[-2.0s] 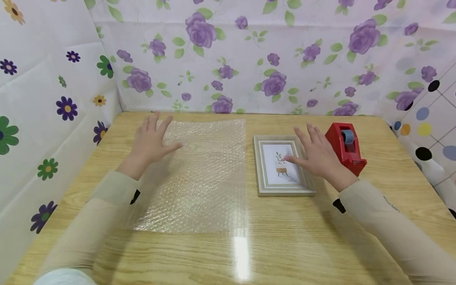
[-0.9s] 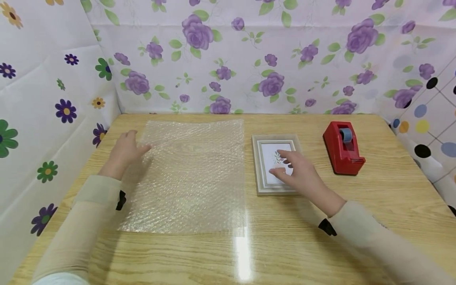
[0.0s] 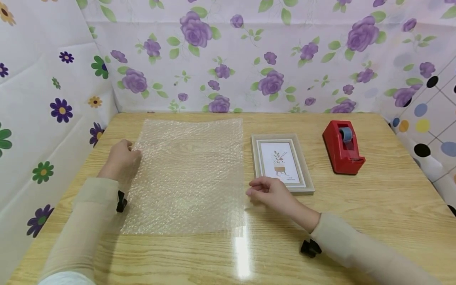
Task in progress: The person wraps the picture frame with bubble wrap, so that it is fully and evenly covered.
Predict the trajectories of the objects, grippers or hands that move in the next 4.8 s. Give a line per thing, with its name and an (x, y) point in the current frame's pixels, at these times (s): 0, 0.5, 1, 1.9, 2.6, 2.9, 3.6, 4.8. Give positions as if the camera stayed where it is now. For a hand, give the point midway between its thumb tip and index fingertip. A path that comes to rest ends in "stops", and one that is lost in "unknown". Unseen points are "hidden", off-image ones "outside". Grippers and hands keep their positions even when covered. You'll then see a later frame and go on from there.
clear bubble wrap sheet: (188, 173) (188, 173) (189, 173) (191, 173) (191, 174) (194, 173) (196, 174) (198, 175)
left hand: (134, 148) (135, 149) (136, 150) (136, 156) (136, 162) (137, 164) (137, 172) unknown
right hand: (246, 188) (240, 200) (238, 207) (248, 200) (259, 184) (263, 178) (269, 172) (272, 163)

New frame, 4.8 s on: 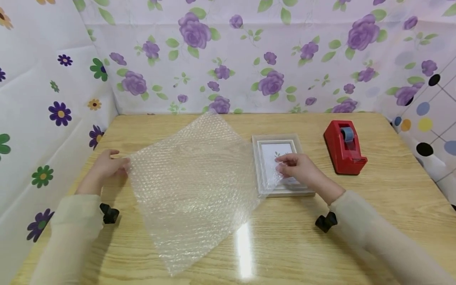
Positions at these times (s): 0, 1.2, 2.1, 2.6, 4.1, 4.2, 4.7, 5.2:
clear bubble wrap sheet: (199, 177) (204, 184) stops
picture frame with plant print: (281, 164) (281, 164) (281, 164) (281, 164) (285, 165) (286, 164) (289, 166) (293, 166)
right hand: (273, 164) (280, 152) (300, 157) (299, 163) (300, 162) (301, 163) (304, 163) (310, 161)

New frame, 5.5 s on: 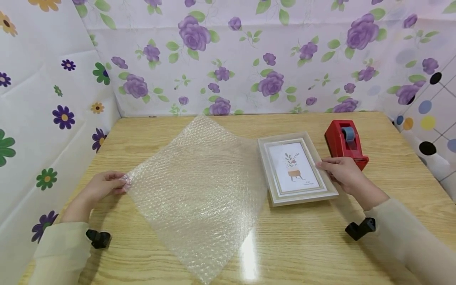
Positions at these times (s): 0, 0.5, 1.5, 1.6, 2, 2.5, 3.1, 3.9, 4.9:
clear bubble wrap sheet: (205, 186) (207, 185) (217, 183) (219, 183) (226, 183) (233, 181) (245, 180) (256, 179) (259, 180)
picture frame with plant print: (294, 166) (295, 162) (305, 155) (305, 155) (305, 150) (301, 147) (283, 149) (264, 154) (258, 162)
left hand: (126, 178) (128, 177) (138, 173) (139, 173) (144, 172) (153, 171) (164, 171) (173, 171) (175, 170)
right hand: (312, 161) (314, 158) (323, 149) (323, 148) (324, 144) (319, 142) (303, 145) (282, 153) (275, 160)

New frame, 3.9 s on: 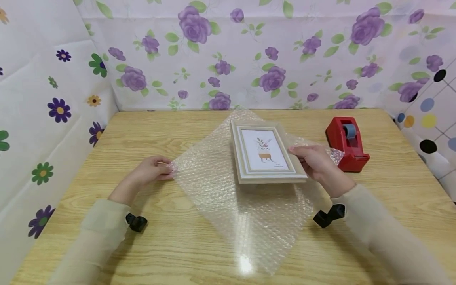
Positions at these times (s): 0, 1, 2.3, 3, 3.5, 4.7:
picture frame with plant print: (265, 150) (259, 159) (256, 160) stops
left hand: (172, 166) (175, 166) (174, 161) (174, 160) (173, 159) (205, 180)
right hand: (283, 150) (275, 157) (274, 158) (273, 162) (274, 161) (280, 193)

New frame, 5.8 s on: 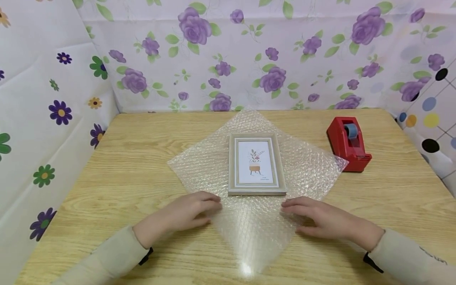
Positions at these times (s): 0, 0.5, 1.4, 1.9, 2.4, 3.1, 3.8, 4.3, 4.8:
picture frame with plant print: (255, 163) (255, 165) (253, 174) stops
left hand: (214, 211) (213, 213) (210, 218) (207, 211) (210, 199) (210, 194) (211, 193) (212, 186) (239, 208)
right hand: (285, 218) (284, 221) (289, 229) (291, 210) (288, 195) (284, 186) (280, 189) stops

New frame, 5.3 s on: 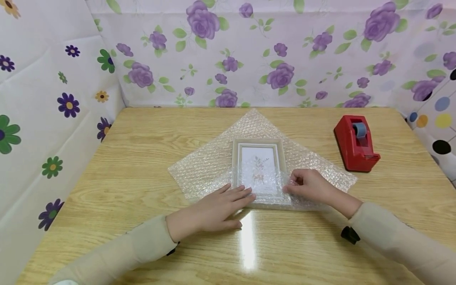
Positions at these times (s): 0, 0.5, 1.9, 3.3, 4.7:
left hand: (246, 209) (248, 207) (250, 201) stops
right hand: (284, 187) (284, 186) (267, 126) (254, 121) (257, 143)

